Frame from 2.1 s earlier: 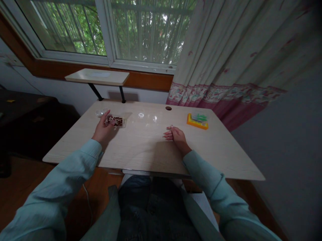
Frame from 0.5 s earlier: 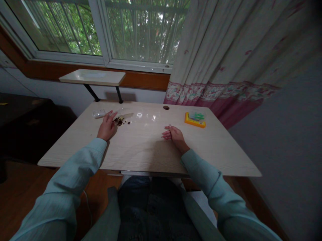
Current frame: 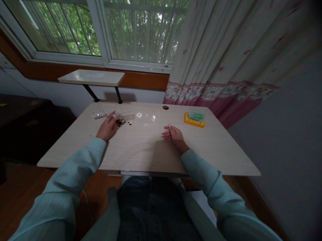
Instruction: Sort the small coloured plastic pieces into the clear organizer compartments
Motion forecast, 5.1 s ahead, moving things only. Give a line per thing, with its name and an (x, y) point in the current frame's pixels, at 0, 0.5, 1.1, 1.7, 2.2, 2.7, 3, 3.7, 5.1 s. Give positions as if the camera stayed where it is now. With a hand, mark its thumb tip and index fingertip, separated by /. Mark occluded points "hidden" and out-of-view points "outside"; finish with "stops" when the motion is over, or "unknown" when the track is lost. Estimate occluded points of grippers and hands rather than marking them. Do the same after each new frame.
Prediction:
clear plastic hinged box: (121, 116) (118, 115) (99, 118) (94, 121) (89, 124) stops
clear plastic hinged box: (196, 116) (196, 116) (196, 116) (196, 116) (196, 116) (196, 116) (194, 115) (196, 115) (145, 132)
green plastic pieces: (198, 116) (198, 116) (198, 116) (198, 116) (198, 116) (198, 116) (196, 116) (197, 116) (148, 133)
left hand: (115, 124)/(121, 115) (113, 122)/(118, 113) (98, 118)/(87, 110) unknown
right hand: (169, 124)/(165, 128) (169, 125)/(165, 128) (169, 125)/(165, 128) (169, 124)/(165, 128) (171, 123)/(167, 126) (194, 120)/(200, 113) (194, 119)/(200, 113) (194, 118)/(199, 113) (150, 135)/(146, 130)

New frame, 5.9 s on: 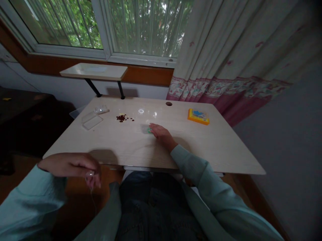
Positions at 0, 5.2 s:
clear plastic hinged box: (147, 129) (130, 118)
left hand: (97, 171)/(103, 180) (125, 154)/(136, 140)
right hand: (151, 132)/(147, 127) (134, 120)/(132, 116)

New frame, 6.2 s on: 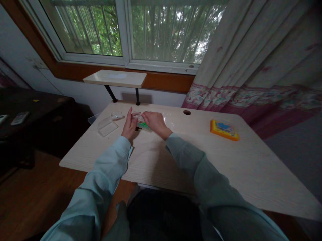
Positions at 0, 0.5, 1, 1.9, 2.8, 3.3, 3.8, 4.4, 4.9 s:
clear plastic hinged box: (142, 123) (139, 118) (137, 118) (140, 118) (137, 116) (100, 126) (100, 132) (97, 143) (100, 141)
green plastic pieces: (143, 125) (140, 119) (137, 120) (140, 126) stops
left hand: (137, 118)/(133, 107) (132, 115)/(130, 112) (133, 116)/(132, 115) (137, 120)/(136, 117) (130, 117)/(129, 117) (87, 129)/(82, 123) (83, 137)/(80, 135) (89, 146)/(82, 149) (97, 143)/(86, 139)
right hand: (142, 116)/(143, 117) (147, 107)/(144, 110) (149, 116)/(147, 115) (153, 123)/(149, 119) (150, 121)/(149, 116) (154, 120)/(152, 115) (159, 120)/(155, 117) (192, 132)/(186, 130) (218, 131)/(224, 120)

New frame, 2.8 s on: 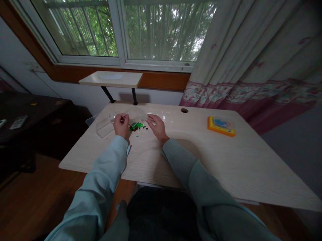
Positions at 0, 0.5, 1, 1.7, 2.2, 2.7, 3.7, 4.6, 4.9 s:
clear plastic hinged box: (134, 116) (97, 127) (97, 133) (95, 143) (98, 142) stops
clear plastic hinged box: (222, 124) (222, 124) (222, 124) (222, 124) (221, 122) (216, 122) (158, 129) (165, 132) (163, 128)
blue plastic pieces: (221, 123) (221, 123) (221, 123) (221, 123) (219, 122) (215, 121) (158, 130) (165, 133) (163, 130)
left hand: (127, 116)/(127, 117) (85, 130)/(80, 125) (82, 138)/(78, 137) (88, 147)/(81, 151) (95, 144)/(85, 140) unknown
right hand: (147, 120)/(146, 116) (151, 119)/(149, 114) (156, 119)/(152, 116) (189, 129)/(183, 128) (215, 127)/(220, 116) (215, 127)/(215, 118) (165, 134)/(161, 128) (171, 127)/(167, 126) (169, 119)/(167, 119)

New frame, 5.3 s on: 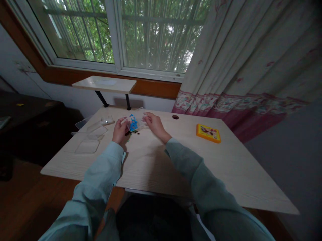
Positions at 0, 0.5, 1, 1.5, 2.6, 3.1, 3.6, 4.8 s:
clear plastic hinged box: (133, 122) (130, 124) (132, 124) (130, 125) (127, 117) (120, 117) stops
blue plastic pieces: (133, 124) (128, 125) (131, 128) (132, 131) stops
left hand: (128, 120)/(127, 119) (126, 123)/(125, 119) (127, 126)/(129, 120) (127, 124)/(128, 121) (110, 123)/(110, 120) (115, 124)/(115, 119) (131, 126)/(132, 123) (141, 134)/(139, 128)
right hand: (144, 117)/(142, 115) (140, 125)/(136, 121) (141, 131)/(138, 124) (141, 132)/(136, 125) (132, 113)/(132, 114) (133, 118)/(133, 118) (144, 143)/(142, 144) (206, 139)/(208, 126)

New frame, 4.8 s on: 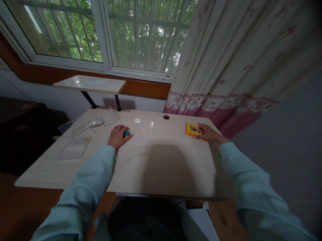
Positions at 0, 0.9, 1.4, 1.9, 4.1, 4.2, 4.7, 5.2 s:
orange plastic case: (195, 130) (161, 149) (163, 142) (163, 136) (127, 119) (133, 116) (138, 114) hidden
left hand: (132, 135)/(130, 129) (151, 156)/(150, 132) (152, 154)/(149, 131) (149, 141)/(145, 131) (116, 123)/(114, 118) (118, 123)/(116, 117) (93, 121)/(103, 125) (117, 128)/(119, 128)
right hand: (195, 137)/(196, 125) (161, 147)/(160, 143) (165, 128)/(170, 136) (178, 126)/(172, 132) (144, 126)/(142, 122) (147, 120)/(147, 118) (147, 110)/(147, 110) unknown

